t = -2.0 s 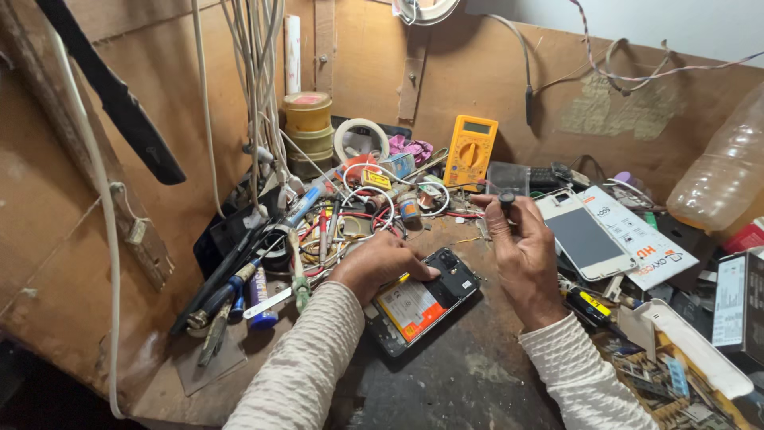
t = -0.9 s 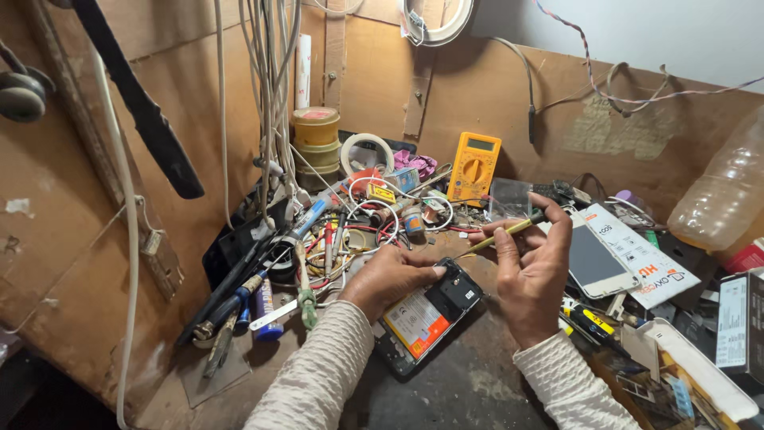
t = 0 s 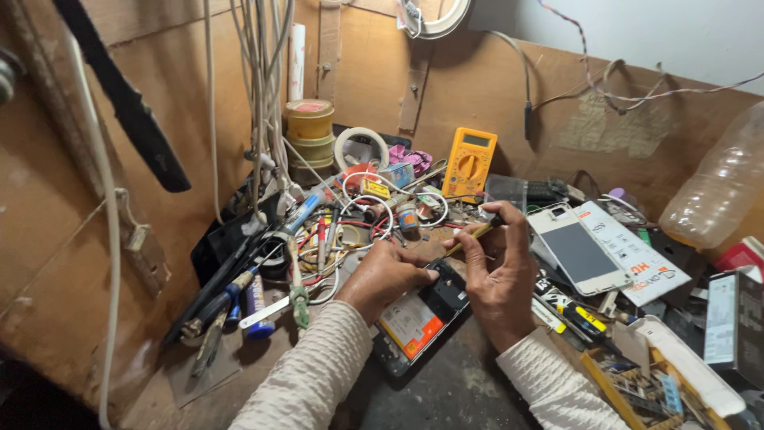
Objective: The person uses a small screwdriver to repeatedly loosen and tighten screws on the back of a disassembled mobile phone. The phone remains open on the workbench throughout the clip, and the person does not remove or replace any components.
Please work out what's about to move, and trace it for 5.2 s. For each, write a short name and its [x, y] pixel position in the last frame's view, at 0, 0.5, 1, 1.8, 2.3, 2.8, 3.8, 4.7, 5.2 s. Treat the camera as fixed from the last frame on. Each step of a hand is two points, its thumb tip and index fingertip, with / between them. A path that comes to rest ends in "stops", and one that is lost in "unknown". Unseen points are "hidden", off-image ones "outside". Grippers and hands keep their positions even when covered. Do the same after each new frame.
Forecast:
small yellow screwdriver: [470, 238] [494, 230] [470, 238] [461, 243] [461, 247] [455, 230] [454, 224] [446, 214] [445, 219]
opened black phone with orange battery: [418, 319] [414, 316] [417, 315] [419, 317] [418, 316] [424, 309] [425, 306] [415, 297] [417, 307]
left hand: [434, 278]/[433, 273] [429, 286]/[427, 270] [432, 285]/[429, 273] [436, 286]/[431, 271] [436, 285]/[436, 273] [437, 280]/[436, 272] [436, 274]/[440, 256] [427, 270]/[411, 259] [430, 278]/[430, 270]
right hand: [464, 234]/[485, 205] [488, 226]/[527, 195] [462, 239]/[488, 201] [459, 241]/[483, 203] [452, 232]/[480, 225] [438, 232]/[454, 210] [432, 226]/[454, 201] [423, 216]/[452, 194] [428, 233]/[441, 205]

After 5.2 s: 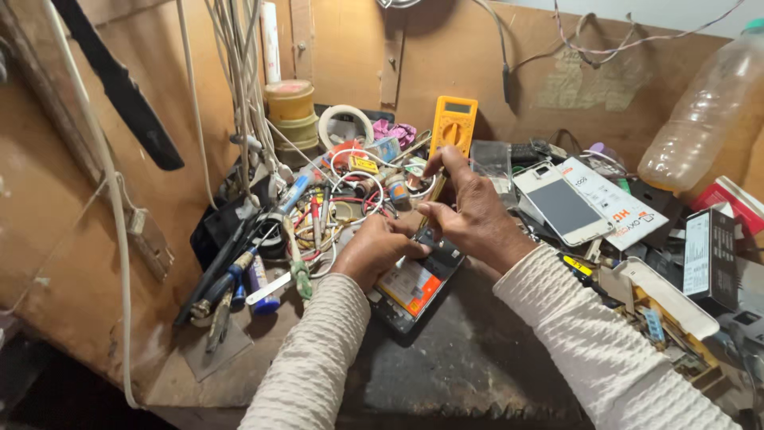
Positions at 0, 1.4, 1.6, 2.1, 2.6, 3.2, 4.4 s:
small yellow screwdriver: [434, 192] [525, 212] [503, 235] [488, 243] [482, 244] [488, 245] [507, 238]
left hand: [426, 252]/[425, 244] [424, 248]/[417, 247] [424, 251]/[420, 247] [423, 251]/[422, 245] [424, 248]/[421, 245] [427, 248]/[425, 243] [427, 247]/[423, 216]
right hand: [419, 207]/[430, 178] [516, 193]/[512, 193] [484, 237]/[488, 240] [469, 252]/[481, 245] [472, 248]/[482, 236] [470, 250]/[481, 237] [488, 243]/[495, 237]

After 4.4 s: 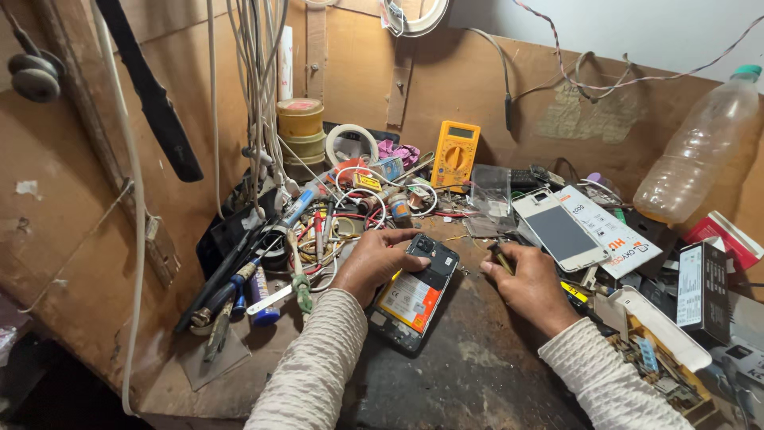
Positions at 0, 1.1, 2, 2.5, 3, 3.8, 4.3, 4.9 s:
small yellow screwdriver: [504, 260] [484, 239] [439, 242] stops
opened black phone with orange battery: [414, 294] [428, 303] [424, 321] [425, 321] [425, 319] [426, 317] stops
left hand: [425, 266]/[421, 235] [421, 253]/[419, 239] [411, 269]/[414, 261] [413, 267]/[417, 258] [414, 267]/[417, 258] [413, 266]/[413, 256] [414, 265]/[418, 257] [419, 265]/[419, 259]
right hand: [485, 265]/[492, 259] [465, 242]/[465, 251] [420, 246]/[416, 242] [419, 249]/[427, 251] [418, 247]/[420, 246] [417, 248]/[426, 248] [419, 250]/[429, 245] [423, 247]/[431, 243]

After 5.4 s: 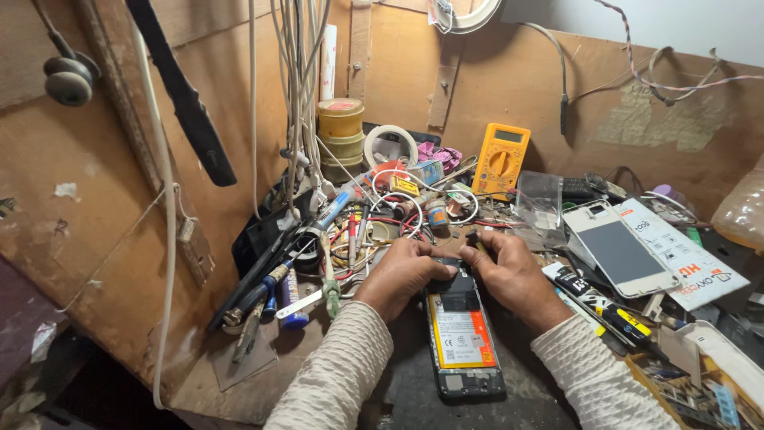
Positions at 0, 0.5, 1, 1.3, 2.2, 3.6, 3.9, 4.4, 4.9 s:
small yellow screwdriver: [481, 248] [478, 252] [481, 253] [484, 252] [513, 225] [494, 234] [490, 235] [489, 229] [481, 222]
right hand: [464, 251]/[460, 250] [459, 256]/[462, 252] [460, 259]/[459, 256] [462, 252]/[463, 255] [496, 225]/[484, 225] [497, 223]/[514, 200] [490, 223]/[512, 198] [476, 224]/[498, 206] [468, 227]/[479, 206]

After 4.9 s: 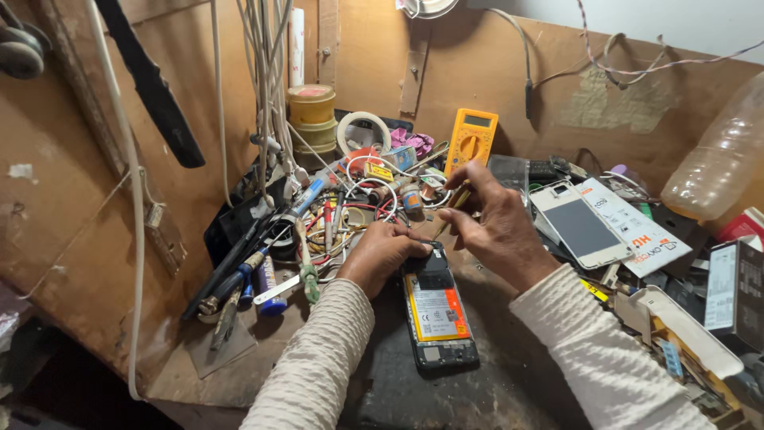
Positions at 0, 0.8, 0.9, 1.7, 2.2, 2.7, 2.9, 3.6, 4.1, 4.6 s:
small yellow screwdriver: [455, 208] [458, 205] [460, 205] [455, 208] [458, 205] [457, 205] [460, 203] [451, 204] [513, 232] [477, 268]
opened black phone with orange battery: [437, 306] [440, 306] [441, 305] [441, 305] [441, 306] [440, 308] [441, 308] [434, 303] [426, 290] [430, 282]
left hand: [428, 251]/[432, 246] [429, 249]/[432, 246] [430, 249]/[434, 247] [430, 250]/[434, 245] [429, 252]/[431, 249] [430, 250]/[434, 246] [430, 251]/[433, 247] [427, 250]/[428, 246] [416, 240]/[420, 236] [422, 225]/[425, 214]
right hand: [443, 213]/[453, 192] [442, 207]/[457, 188] [444, 206]/[466, 189] [441, 212]/[448, 182] [436, 207]/[463, 187] [440, 210]/[451, 189] [435, 211]/[457, 187] [435, 209]/[453, 189] [511, 211]/[514, 212] [454, 268]/[462, 291]

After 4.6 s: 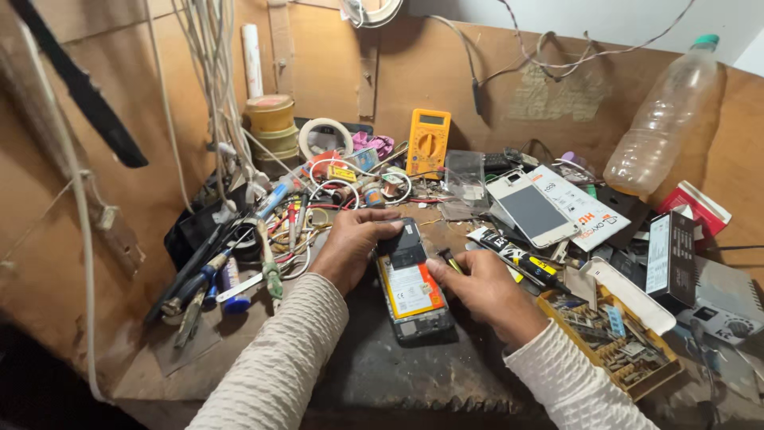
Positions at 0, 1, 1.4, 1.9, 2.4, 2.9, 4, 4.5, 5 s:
small yellow screwdriver: [455, 264] [472, 248] [489, 246] [471, 241] [459, 229] [447, 230] [470, 203] [466, 209] [460, 217]
opened black phone with orange battery: [411, 282] [419, 273] [424, 274] [422, 276] [425, 279] stops
left hand: [398, 227]/[402, 216] [410, 254]/[416, 248] [415, 254]/[423, 246] [414, 257]/[423, 242] [418, 258]/[430, 243] [421, 256]/[434, 242] [429, 252]/[436, 238] stops
right hand: [432, 266]/[443, 288] [459, 256]/[465, 247] [472, 254]/[478, 251] [453, 255]/[467, 252] [442, 237]/[455, 241] [436, 241]/[437, 238] [463, 209]/[452, 211] [472, 196]/[476, 187] [465, 205]/[469, 186]

